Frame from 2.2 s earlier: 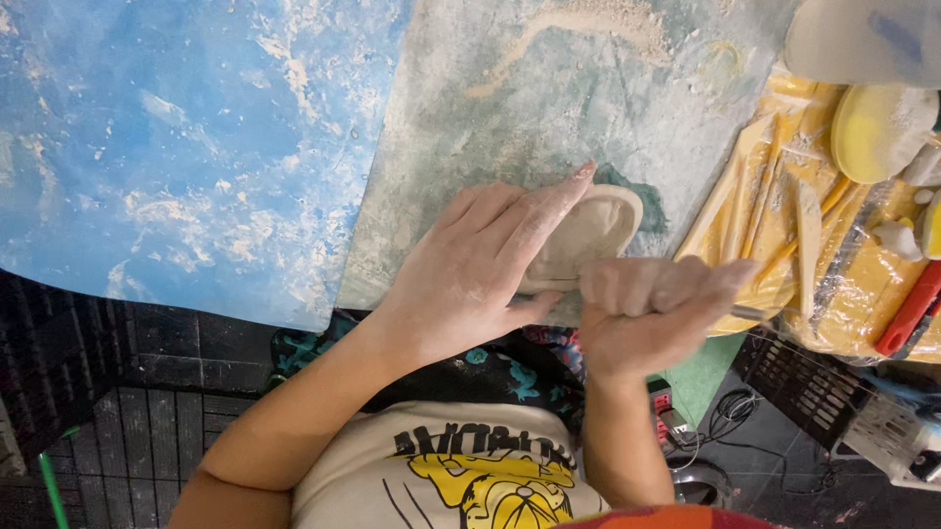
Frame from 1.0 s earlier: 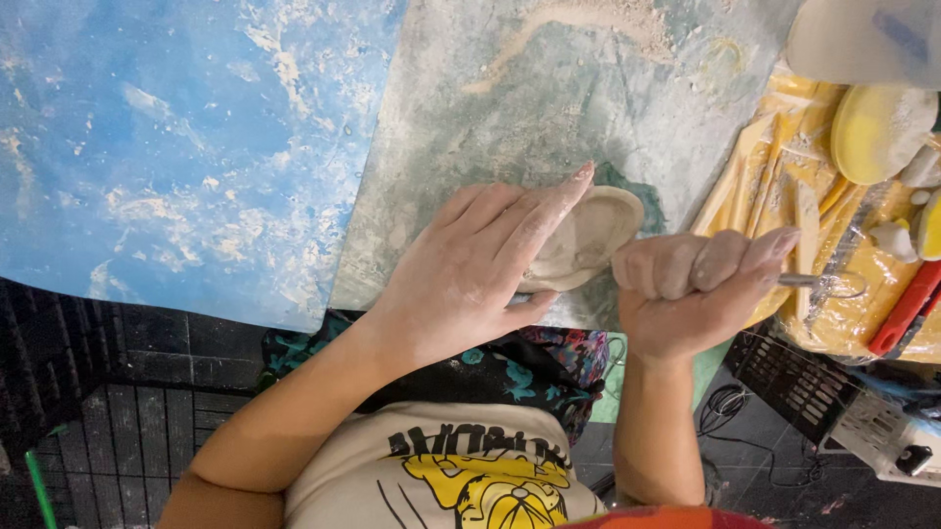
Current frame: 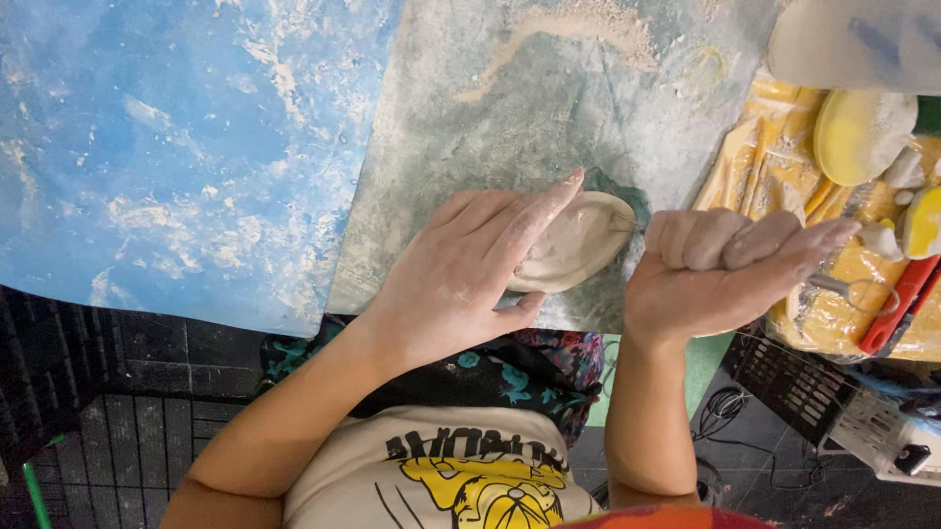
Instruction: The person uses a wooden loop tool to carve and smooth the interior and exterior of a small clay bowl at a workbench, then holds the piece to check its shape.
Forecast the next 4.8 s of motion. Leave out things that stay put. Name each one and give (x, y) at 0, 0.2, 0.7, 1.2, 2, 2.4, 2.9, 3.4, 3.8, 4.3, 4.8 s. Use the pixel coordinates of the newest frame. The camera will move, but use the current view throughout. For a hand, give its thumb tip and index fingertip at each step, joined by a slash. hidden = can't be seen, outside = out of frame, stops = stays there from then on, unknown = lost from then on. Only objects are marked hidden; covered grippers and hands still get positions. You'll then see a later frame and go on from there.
small oval clay bowl: (573, 241) (572, 243) (556, 247) (540, 257) (548, 256) (557, 236) (548, 249) (552, 265) (540, 266) stops
wooden loop tool with wire ends: (743, 262) (742, 245) (697, 218) (648, 258) (657, 261) (566, 318) (591, 348) (535, 376) (557, 365) (556, 376) (585, 385)
left hand: (540, 299)/(569, 173) (540, 299)/(572, 175) (538, 299)/(563, 178) (536, 311)/(559, 178) (535, 319)/(545, 173) (532, 326)/(542, 177) (530, 331)/(545, 188) (514, 334)/(541, 176) (525, 342)/(538, 181) (524, 336)/(540, 184) (525, 331)/(539, 185)
right hand: (830, 266)/(749, 271) (822, 234)/(744, 243) (763, 187)/(689, 243) (655, 229)/(624, 270) (686, 257)/(636, 259) (531, 294)/(542, 314) (535, 372)/(556, 358) (512, 366)/(527, 364) (560, 370)/(553, 368) (548, 365)/(553, 373) (552, 388)/(540, 367)

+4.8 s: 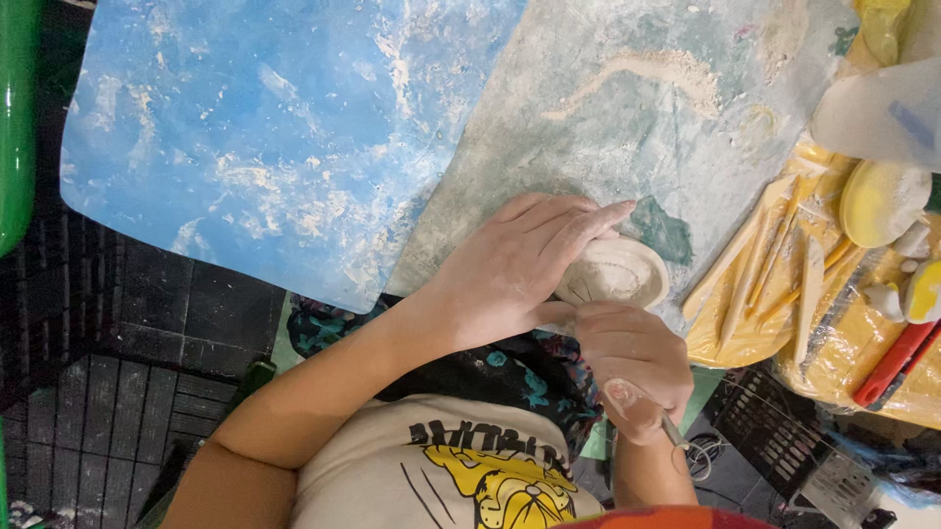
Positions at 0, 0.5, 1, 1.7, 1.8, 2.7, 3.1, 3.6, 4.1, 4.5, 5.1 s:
wooden loop tool with wire ends: (640, 382) (621, 367) (642, 369) (639, 361) (641, 364) (705, 347) (649, 355) (659, 372) (693, 354) (647, 354) (695, 367)
left hand: (579, 331)/(625, 199) (577, 331)/(632, 209) (581, 329)/(623, 206) (581, 329)/(626, 210) (579, 326)/(626, 211) (576, 327)/(616, 215) stops
right hand: (614, 381)/(592, 364) (636, 351)/(604, 361) (614, 372)/(621, 369) (651, 333)/(622, 356) (634, 334)/(615, 350) (721, 324)/(694, 357) (666, 337)/(642, 357) (637, 362)/(640, 367) (726, 352)/(678, 364) (654, 331)/(634, 357) (724, 361)/(676, 371)

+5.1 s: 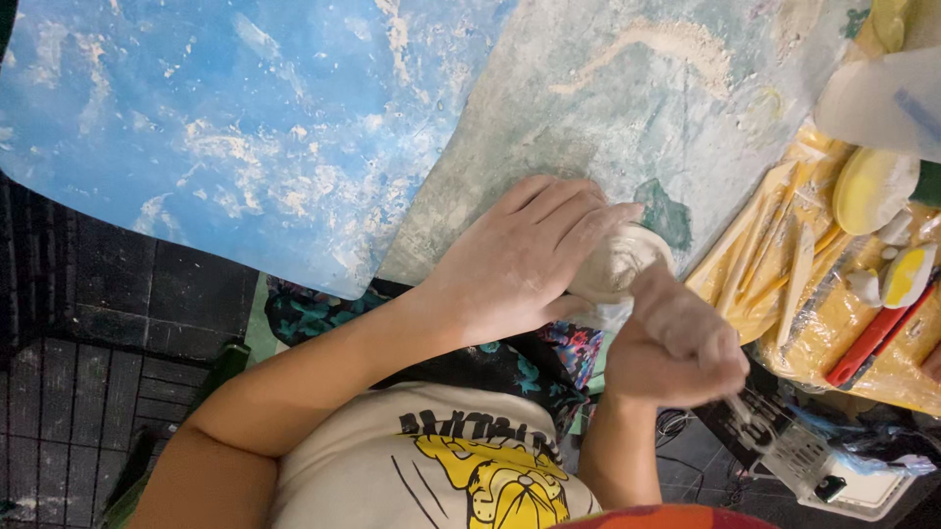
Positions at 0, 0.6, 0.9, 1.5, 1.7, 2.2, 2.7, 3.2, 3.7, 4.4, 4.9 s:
wooden loop tool with wire ends: (701, 360) (647, 353) (678, 373) (651, 356) (666, 377) (651, 345) (659, 376) (693, 332) (693, 379) (704, 361) (703, 374)
left hand: (599, 327)/(629, 201) (581, 303)/(628, 194) (591, 322)/(625, 196) (584, 310)/(628, 192) (583, 311)/(629, 195) (584, 298)/(633, 196) (580, 310)/(630, 192) stops
right hand: (734, 355)/(679, 364) (671, 346)/(625, 357) (712, 378)/(645, 372) (667, 342)/(631, 363) (683, 360)/(643, 374) (686, 328)/(648, 348) (660, 352)/(637, 375) (723, 323)/(678, 346) (709, 356)/(676, 381) (720, 335)/(680, 369) (733, 358)/(694, 380)

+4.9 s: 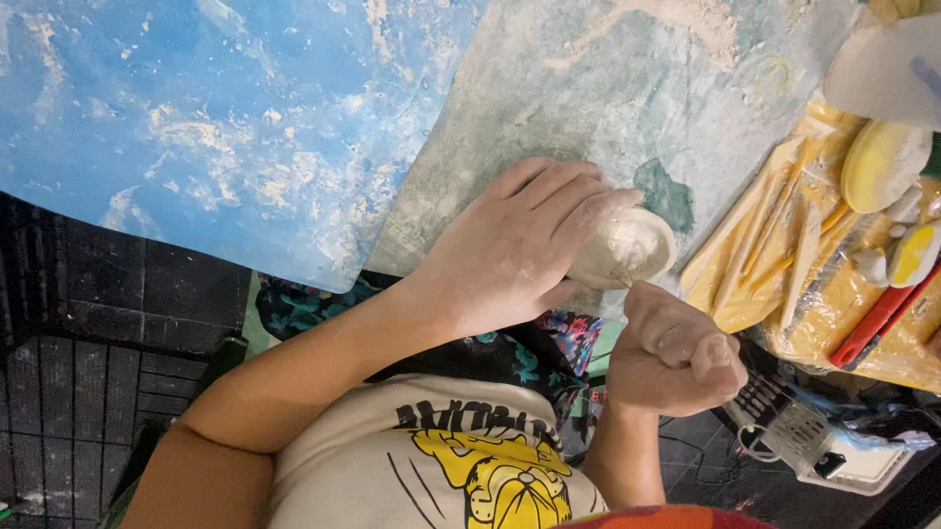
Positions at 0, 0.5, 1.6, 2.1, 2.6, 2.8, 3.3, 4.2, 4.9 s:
small oval clay bowl: (620, 248) (618, 247) (621, 244) (626, 242) (644, 252) (633, 259) (650, 254) (681, 243) (686, 255)
wooden loop tool with wire ends: (698, 367) (712, 338) (727, 316) (738, 330) (776, 294) (760, 295) (792, 278) (692, 348) (667, 352)
left hand: (579, 301)/(626, 188) (580, 303)/(627, 191) (584, 298)/(633, 193) (593, 291)/(630, 185) (583, 303)/(691, 184) (567, 319)/(684, 205) (628, 326)/(663, 192) (651, 307)/(745, 136) (617, 272)/(693, 181)
right hand: (730, 351)/(690, 373) (752, 328)/(703, 350) (755, 306)/(708, 331) (772, 312)/(715, 340) (837, 311)/(752, 291) (792, 291)/(723, 290) (825, 276)/(748, 272) (708, 378)/(659, 338) (651, 359)/(630, 341)

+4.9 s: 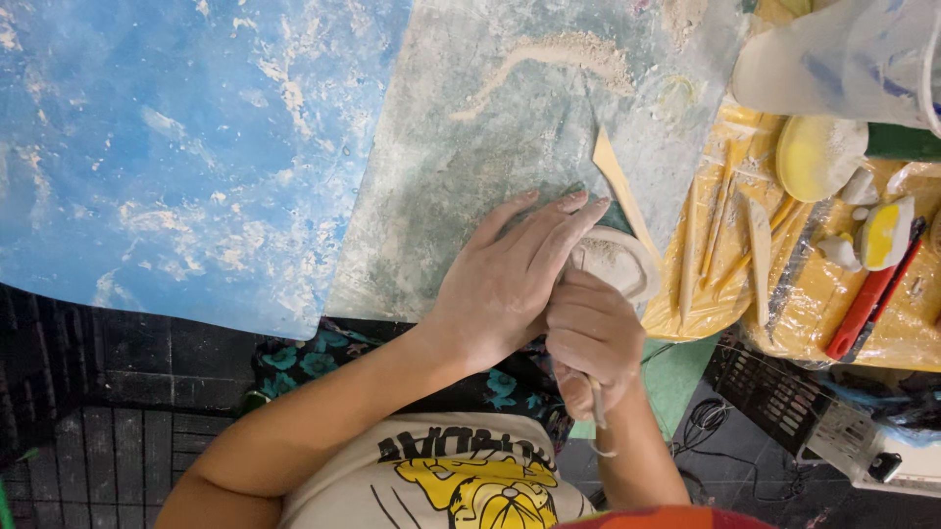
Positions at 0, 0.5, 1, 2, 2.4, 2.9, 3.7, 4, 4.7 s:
small oval clay bowl: (609, 264) (607, 261) (602, 265) (604, 262) (604, 264) (599, 268) (595, 283) (623, 201) hidden
wooden loop tool with wire ends: (588, 360) (650, 364) (641, 384) (673, 373) (669, 380) (721, 375) (726, 366) (712, 339) (733, 340)
left hand: (558, 286)/(595, 198) (577, 321)/(593, 202) (580, 319)/(591, 201) (577, 310)/(595, 222) (576, 305)/(597, 224) (566, 321)/(591, 232) (577, 338)/(578, 211) (606, 280)/(597, 112) outside
right hand: (557, 370)/(567, 351) (660, 383)/(630, 360) (663, 405)/(603, 382) (701, 382)/(637, 369) (686, 387)/(633, 374) (771, 387)/(675, 368) (734, 343)/(699, 327) (778, 347)/(715, 332) (777, 350)/(725, 319)

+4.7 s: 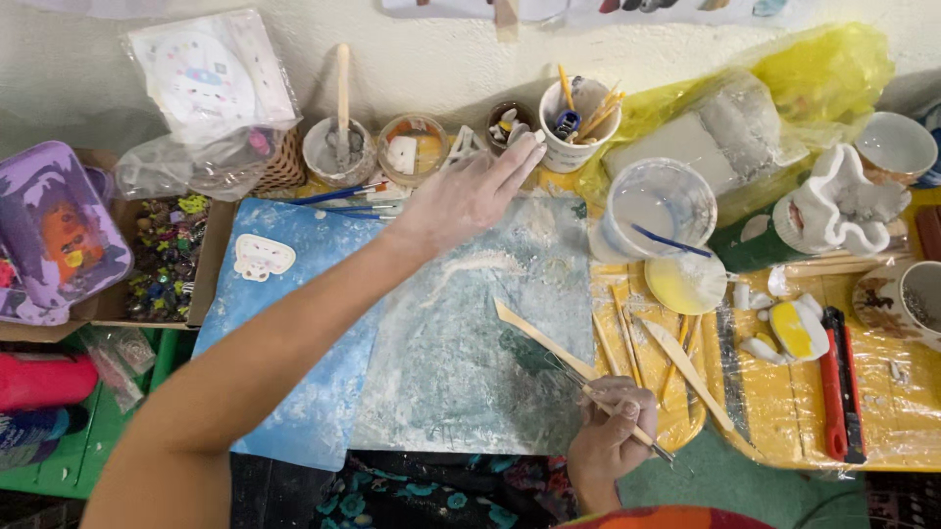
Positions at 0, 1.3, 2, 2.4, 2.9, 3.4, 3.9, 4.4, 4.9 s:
small oval clay bowl: hidden (524, 363) (536, 372) (504, 380) (500, 384) (486, 385) (482, 384) stops
wooden loop tool with wire ends: (612, 410) (605, 389) (613, 388) (605, 410) (608, 415) (543, 396) (533, 402) (539, 399) (512, 427)
left hand: (493, 182)/(536, 139) (507, 364)/(514, 332) (487, 371)/(507, 328) (487, 407)/(486, 349) (500, 439)/(470, 351) (500, 440)/(460, 356) (493, 443)/(457, 357) (492, 445)/(451, 356) (489, 449)/(456, 357)
right hand: (634, 408)/(608, 398) (558, 356)/(590, 378) (565, 370)/(602, 397) (637, 438)/(614, 400) (560, 396)/(569, 394) (514, 383)/(517, 377) (510, 393)/(512, 392) (506, 398)/(510, 394) (486, 401)/(487, 394)

